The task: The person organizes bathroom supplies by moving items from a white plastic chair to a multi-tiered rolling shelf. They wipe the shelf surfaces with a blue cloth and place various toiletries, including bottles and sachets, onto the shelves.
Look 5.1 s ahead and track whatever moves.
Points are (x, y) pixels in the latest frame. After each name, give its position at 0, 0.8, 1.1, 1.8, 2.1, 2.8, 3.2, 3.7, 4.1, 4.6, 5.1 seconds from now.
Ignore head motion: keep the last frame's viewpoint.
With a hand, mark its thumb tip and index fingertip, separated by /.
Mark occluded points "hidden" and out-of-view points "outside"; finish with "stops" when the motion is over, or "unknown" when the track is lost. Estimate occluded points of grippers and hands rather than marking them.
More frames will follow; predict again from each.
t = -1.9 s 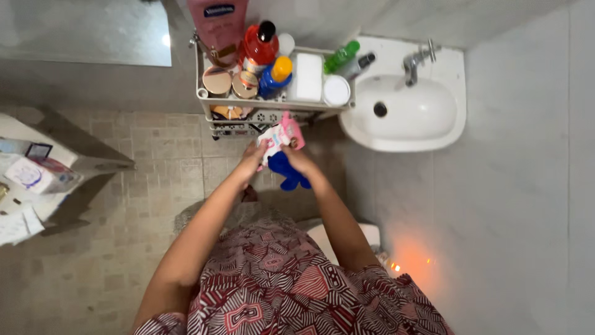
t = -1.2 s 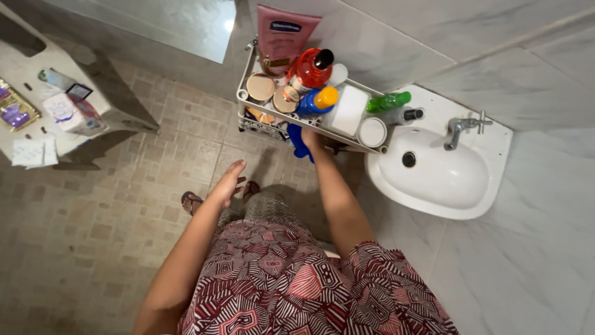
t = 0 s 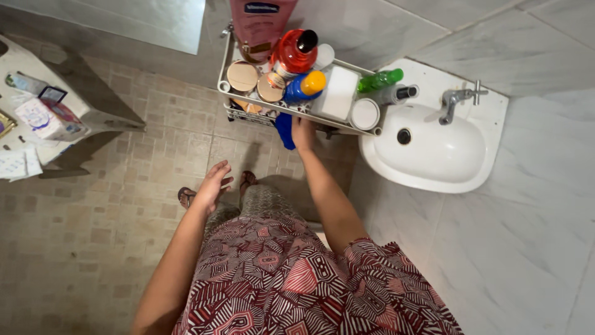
blue cloth: (284, 131) (330, 157) (327, 189) (328, 194) (329, 195) (292, 191) (200, 203) (22, 244) outside outside outside
small dark blue packet: (53, 95) (53, 95) (53, 95) (53, 95) (53, 95) (53, 95) (53, 95) (53, 95) (53, 95) (53, 95) outside
left hand: (227, 167)/(227, 162) (307, 128)/(309, 122) (319, 116)/(316, 112) (335, 117)/(332, 113) (323, 123)/(319, 119) (247, 168)/(241, 154) (181, 207)/(183, 193) (9, 245)/(15, 232) outside outside outside
right hand: (294, 111)/(298, 111) (329, 141)/(342, 130) (327, 176)/(337, 165) (331, 183)/(339, 173) (332, 183)/(339, 174) (298, 172)/(301, 166) (206, 184)/(203, 176) (13, 246)/(18, 215) outside outside outside

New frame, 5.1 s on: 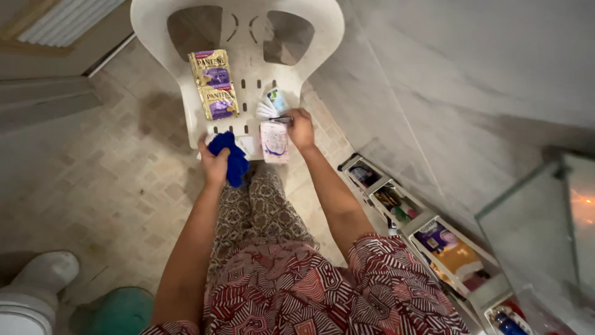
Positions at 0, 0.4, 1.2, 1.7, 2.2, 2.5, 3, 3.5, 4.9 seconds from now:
blue cloth: (231, 157) (240, 156) (242, 168) (249, 178) (245, 177) (244, 177) (241, 182) (236, 201) outside
bunch of white sachets: (266, 109) (254, 121) (234, 143) (254, 149) (244, 151) (242, 150) (240, 158) (238, 162) (375, 283)
small translucent white box: (277, 100) (277, 100) (277, 100) (277, 100) (277, 100) (277, 100) (287, 111) (267, 161) (386, 307)
small dark blue packet: (281, 119) (303, 123) (303, 123) (292, 122) (302, 108) (276, 89) (280, 88) hidden outside
left hand: (227, 152)/(213, 137) (235, 152)/(238, 141) (240, 142)/(237, 141) (256, 154)/(253, 147) (246, 154)/(242, 147) (243, 156)/(241, 149) (240, 161)/(239, 155) (237, 176)/(240, 169) outside
right hand: (291, 119)/(287, 112) (276, 109)/(278, 105) (272, 111)/(267, 104) (285, 129)/(285, 117) (313, 109)/(313, 102) (294, 110)/(287, 100) (288, 126)/(288, 95) (267, 180)/(266, 159) outside

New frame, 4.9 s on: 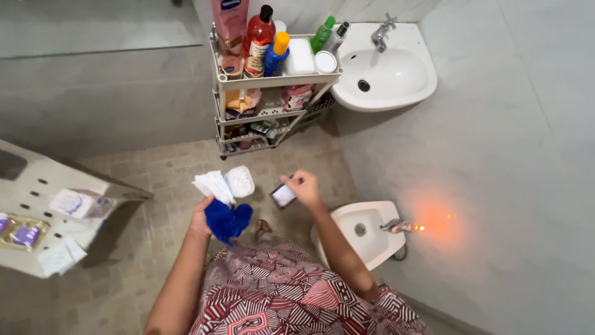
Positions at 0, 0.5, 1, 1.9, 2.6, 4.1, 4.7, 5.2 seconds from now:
blue cloth: (227, 221) (249, 183) (235, 183) (243, 171) (243, 172) (242, 179) (238, 180) (237, 181)
bunch of white sachets: (213, 185) (238, 153) (230, 161) (246, 152) (246, 153) (247, 160) (240, 161) (240, 161)
small translucent white box: (240, 181) (264, 119) (243, 129) hidden hidden (253, 149) stops
small dark blue packet: (284, 195) (292, 165) (264, 165) (256, 124) hidden (257, 168) (257, 136) (256, 136)
left hand: (213, 193)/(222, 188) (238, 160)/(245, 161) (229, 167)/(235, 164) (247, 158)/(248, 152) (246, 159)/(247, 153) (245, 165)/(249, 162) (239, 167)/(243, 164) (239, 166)/(242, 166)
right hand: (286, 178)/(292, 179) (273, 151)/(277, 137) (251, 155)/(257, 146) (258, 118)/(258, 106) (260, 115)/(256, 105) (259, 163)/(259, 154) (266, 121)/(268, 115) (265, 120)/(267, 115)

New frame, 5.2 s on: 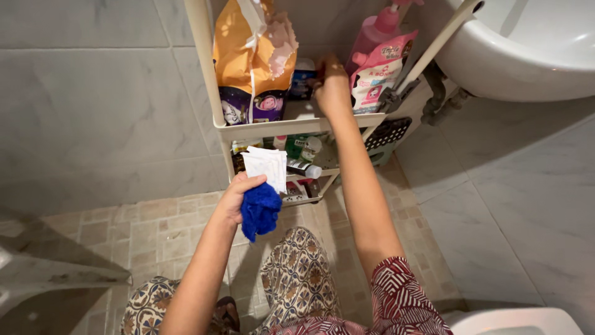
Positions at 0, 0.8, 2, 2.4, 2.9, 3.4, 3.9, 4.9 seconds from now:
blue cloth: (260, 210) (264, 208) (275, 199) (272, 198) (275, 191) (264, 187) (164, 214) (199, 236)
bunch of white sachets: (266, 168) (270, 168) (294, 95) (296, 93) (293, 99) (302, 89) stops
small dark blue packet: (302, 84) (302, 68) stops
pink pantyliner pack: hidden hidden hidden hidden hidden hidden outside (16, 230)
left hand: (263, 177)/(271, 178) (267, 176)/(274, 172) (286, 169)/(277, 141) (282, 166)/(274, 140) (282, 158)/(270, 135) (260, 153)/(260, 138) (115, 217)/(122, 199) (48, 248)/(13, 243)
right hand: (315, 82)/(321, 65) (325, 81)/(323, 63) (302, 95)/(305, 81) (297, 105)/(315, 76) (301, 109)/(311, 83) (280, 178)/(283, 140) (160, 212)/(165, 182) (183, 227)/(171, 214)

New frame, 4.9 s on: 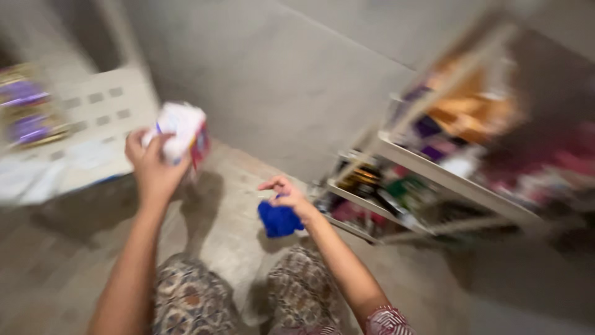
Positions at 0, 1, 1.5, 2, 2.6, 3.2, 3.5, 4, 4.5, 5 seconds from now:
blue cloth: (279, 218) (449, 315) (464, 316) (528, 260) (521, 219) (484, 305) (426, 277) (460, 189) (451, 178) (454, 180)
bunch of white sachets: (460, 167) (460, 167) (460, 167) (460, 167) (460, 167) (460, 167) (460, 167) (460, 167) (445, 151) (447, 152)
pink pantyliner pack: (181, 133) (488, 276) (508, 279) outside outside (509, 261) (406, 242) (372, 228) (367, 227) (430, 213)
left hand: (185, 157)/(171, 139) (446, 234)/(460, 209) (500, 189)/(499, 179) (462, 164)/(479, 157) (465, 202)/(460, 165) (406, 232)/(439, 190) (383, 247)/(393, 189) (354, 235)/(357, 178) (348, 234)/(351, 174) (400, 223)/(412, 168)
right hand: (273, 202)/(268, 184) (476, 292)/(512, 282) (491, 295)/(527, 287) (555, 240)/outside (544, 172)/outside (506, 286)/(535, 245) (408, 250)/(423, 210) (442, 172)/(489, 111) (440, 164)/(473, 114) (438, 165)/(471, 114)

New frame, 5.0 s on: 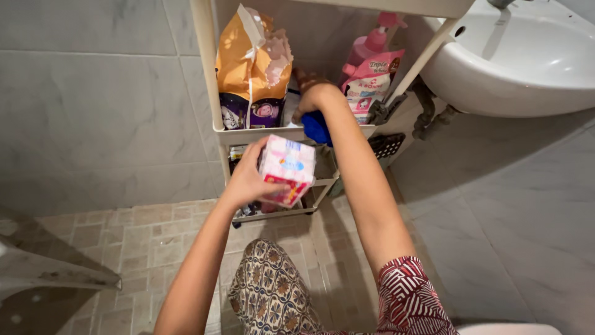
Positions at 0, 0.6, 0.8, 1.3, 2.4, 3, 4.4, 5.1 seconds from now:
blue cloth: (316, 128) (320, 126) (320, 124) (346, 114) (375, 185) (319, 129) (346, 175) (341, 173)
bunch of white sachets: (291, 110) (292, 114) hidden hidden hidden hidden (332, 109) (332, 109)
pink pantyliner pack: (286, 169) (283, 161) (283, 162) (283, 161) (340, 139) (308, 70) (308, 94) (308, 94)
left hand: (287, 190)/(269, 139) (284, 180)/(266, 129) (282, 181)/(266, 130) (283, 179)/(265, 127) (279, 159)/(266, 121) (281, 161)/(265, 120) (285, 164)/(267, 121) (295, 164)/(284, 127)
right hand: (296, 124)/(296, 69) (297, 126)/(295, 81) (298, 118)/(293, 88) (312, 92)/(300, 78) (351, 148)/(376, 114) (294, 70)/(335, 60) (334, 136)/(334, 121) (329, 136)/(338, 130)

